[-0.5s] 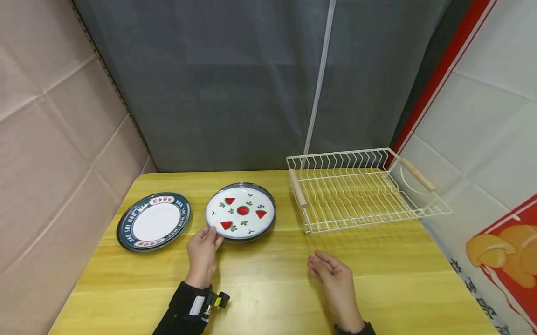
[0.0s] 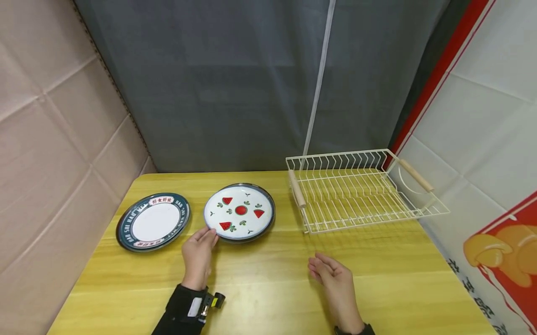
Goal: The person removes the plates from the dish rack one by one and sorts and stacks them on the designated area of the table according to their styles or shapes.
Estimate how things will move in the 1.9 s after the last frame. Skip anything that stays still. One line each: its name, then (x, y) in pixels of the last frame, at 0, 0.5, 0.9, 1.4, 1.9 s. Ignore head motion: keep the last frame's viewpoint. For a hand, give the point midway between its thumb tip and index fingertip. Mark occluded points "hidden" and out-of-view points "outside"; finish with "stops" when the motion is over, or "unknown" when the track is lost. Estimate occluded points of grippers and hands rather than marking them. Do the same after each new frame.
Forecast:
left hand: (212, 229) (211, 230) (217, 229) (225, 239) (230, 245)
right hand: (319, 260) (318, 260) (320, 262) (320, 253) (318, 243)

